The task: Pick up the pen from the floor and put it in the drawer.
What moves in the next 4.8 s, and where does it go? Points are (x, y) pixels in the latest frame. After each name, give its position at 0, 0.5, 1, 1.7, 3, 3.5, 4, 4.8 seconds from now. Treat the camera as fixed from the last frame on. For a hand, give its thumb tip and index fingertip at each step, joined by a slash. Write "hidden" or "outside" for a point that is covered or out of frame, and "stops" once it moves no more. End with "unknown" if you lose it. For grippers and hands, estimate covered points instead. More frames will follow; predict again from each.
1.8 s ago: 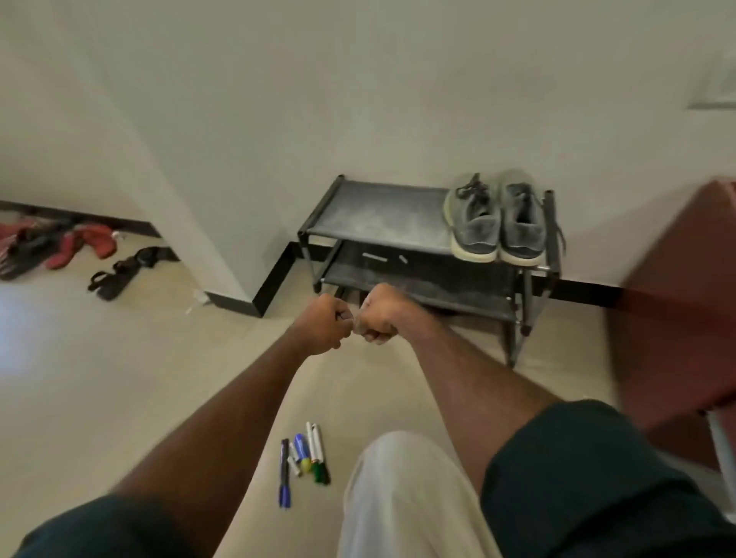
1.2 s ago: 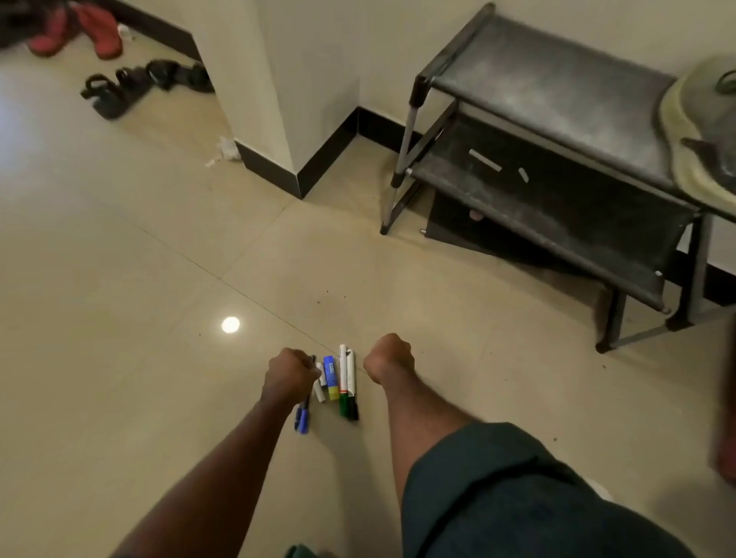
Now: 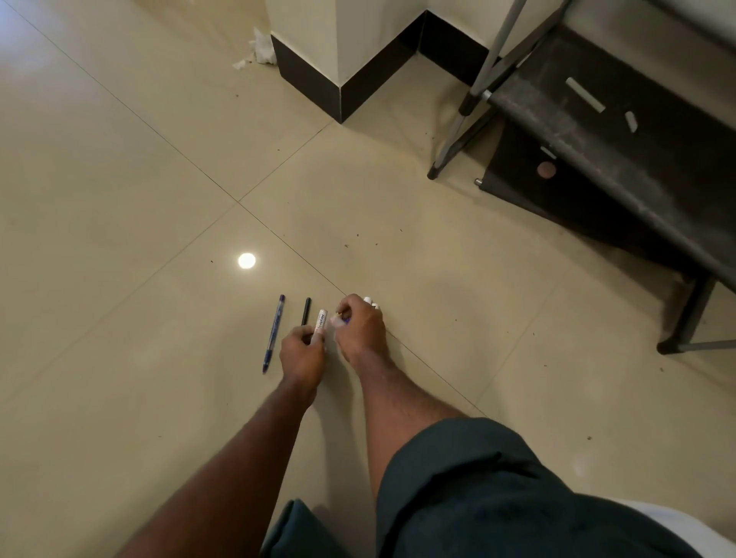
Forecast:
white marker with black cap: (375, 307) (374, 309) (373, 310) (380, 313) outside outside outside outside
bunch of white chalk pieces: (319, 327) (310, 318) (279, 324) (340, 298) hidden outside outside hidden
left hand: (320, 329)/(326, 335) (312, 320)/(310, 322) (284, 326)/(278, 325) (343, 305)/(339, 304) outside outside outside outside
right hand: (336, 317)/(337, 314) (335, 312)/(337, 311) (369, 317)/(380, 313) (380, 329)/(390, 326) outside unknown

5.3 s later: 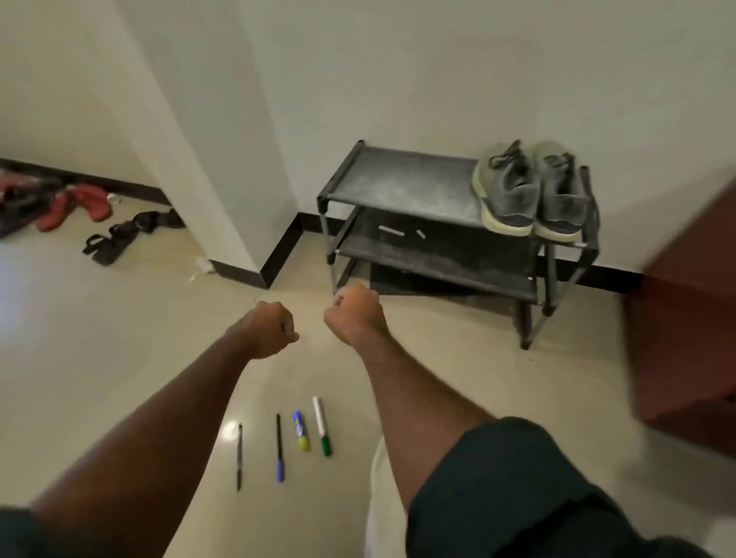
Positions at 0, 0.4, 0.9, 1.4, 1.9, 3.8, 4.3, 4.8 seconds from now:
blue ballpoint pen: (239, 457) (241, 456) (243, 454) (276, 373) (442, 290) outside outside outside
black pen with blue cap: (279, 448) (279, 448) (281, 445) (298, 363) (479, 295) hidden hidden hidden
left hand: (298, 332)/(289, 342) (253, 433)/(248, 433) (245, 476)/(243, 476) (277, 397)/(279, 402) (433, 313)/(428, 319) outside outside (459, 264)/(444, 282)
right hand: (337, 316)/(334, 316) (309, 419)/(309, 414) (285, 472)/(282, 469) (306, 380)/(311, 369) (503, 330)/(502, 319) unknown

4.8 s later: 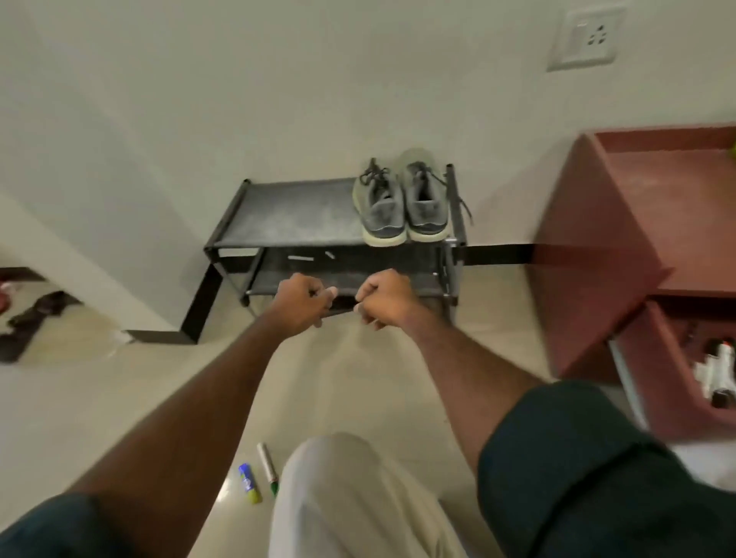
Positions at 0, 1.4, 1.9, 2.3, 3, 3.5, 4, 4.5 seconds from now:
blue and yellow glue stick: (250, 483) (242, 455) (367, 302) (640, 303) outside outside stops
white marker with green cap: (269, 469) (262, 447) (410, 302) (720, 328) outside outside stops
reddish-brown drawer: (684, 368) (684, 368) (684, 368) (684, 368) (684, 368) (684, 368) (684, 368) (733, 340)
left hand: (332, 290)/(323, 310) (253, 453)/(247, 462) (386, 308)/(379, 309) (637, 320)/(620, 323) (730, 350)/(700, 335) outside outside (734, 420)/outside
right hand: (359, 311)/(359, 307) (258, 451)/(272, 443) (430, 315)/(431, 313) (733, 345)/(725, 340) outside outside outside outside

